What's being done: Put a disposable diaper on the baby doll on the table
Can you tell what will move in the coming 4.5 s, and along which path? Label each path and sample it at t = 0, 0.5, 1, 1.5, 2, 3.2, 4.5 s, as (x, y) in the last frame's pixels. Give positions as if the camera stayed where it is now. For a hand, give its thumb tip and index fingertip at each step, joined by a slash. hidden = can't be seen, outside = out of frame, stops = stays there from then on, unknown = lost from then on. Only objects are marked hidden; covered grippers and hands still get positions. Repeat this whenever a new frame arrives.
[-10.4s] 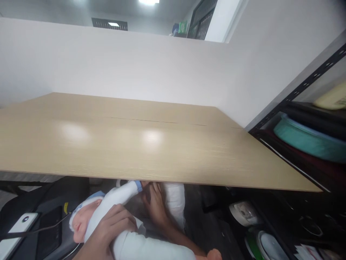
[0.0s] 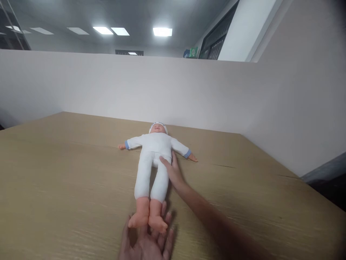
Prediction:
left hand: (136, 216)/(150, 205) (133, 218)/(151, 206) (134, 220)/(150, 207) (136, 221)/(152, 209) (134, 215)/(152, 202) (130, 216)/(147, 206) (120, 220)/(142, 206)

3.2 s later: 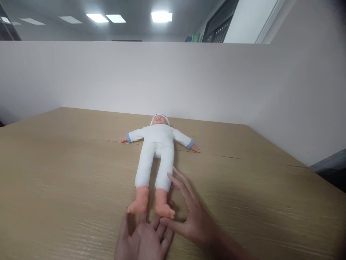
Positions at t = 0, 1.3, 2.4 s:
left hand: (134, 207)/(151, 197) (124, 212)/(146, 197) (106, 225)/(135, 212)

